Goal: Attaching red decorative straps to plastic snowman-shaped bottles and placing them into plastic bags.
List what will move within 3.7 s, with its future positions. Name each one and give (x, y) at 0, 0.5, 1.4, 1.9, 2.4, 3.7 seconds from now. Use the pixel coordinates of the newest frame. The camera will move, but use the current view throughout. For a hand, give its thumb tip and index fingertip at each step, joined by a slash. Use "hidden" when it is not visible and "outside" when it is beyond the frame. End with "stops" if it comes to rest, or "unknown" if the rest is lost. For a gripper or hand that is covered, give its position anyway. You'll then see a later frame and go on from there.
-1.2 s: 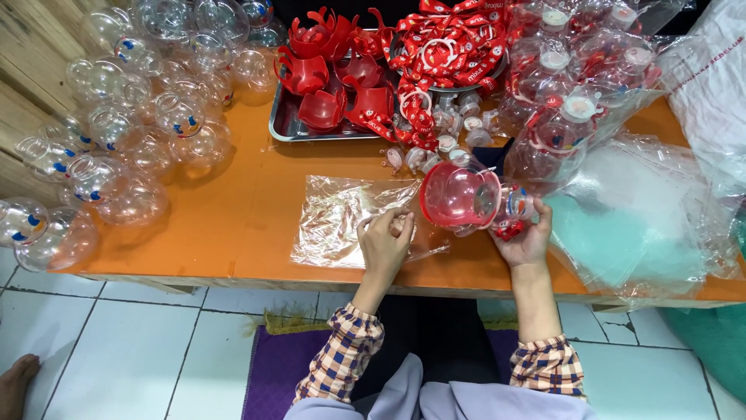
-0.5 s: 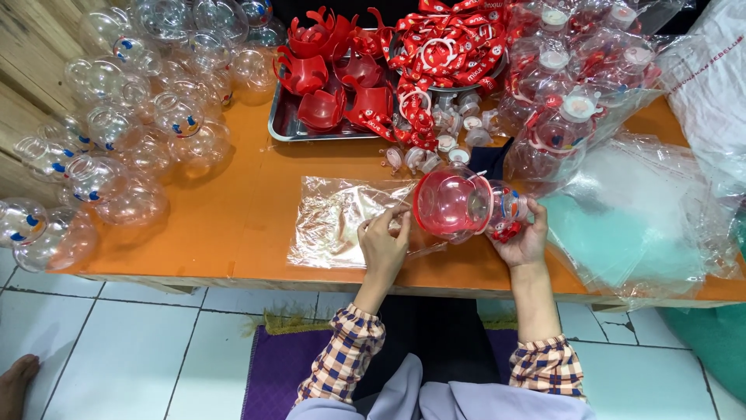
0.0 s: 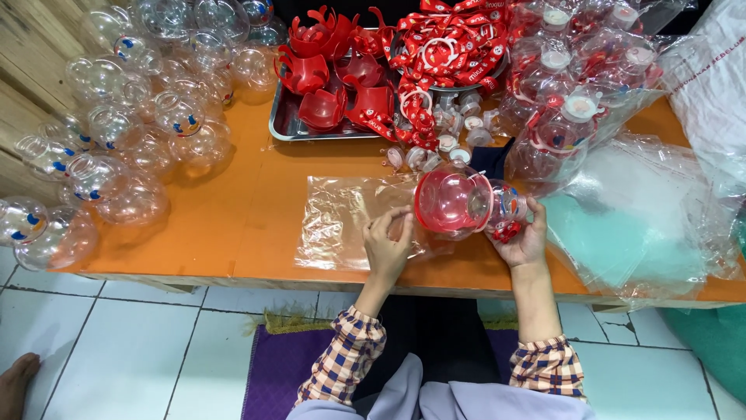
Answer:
clear snowman bottle with red base and strap: (470, 203) (466, 208) (465, 210) (459, 214) stops
clear plastic bag: (366, 223) (368, 220) (369, 213) (368, 208) (367, 201) (365, 198)
left hand: (412, 217)/(410, 212) (410, 215)/(414, 211) (422, 240)/(417, 194) (427, 244)/(424, 194) (432, 253)/(434, 188) (426, 252)/(449, 189)
right hand: (529, 192)/(507, 194) (524, 193)/(503, 195) (522, 198)/(501, 197) (520, 202)/(503, 199) (518, 205)/(503, 200) (518, 196)/(496, 198)

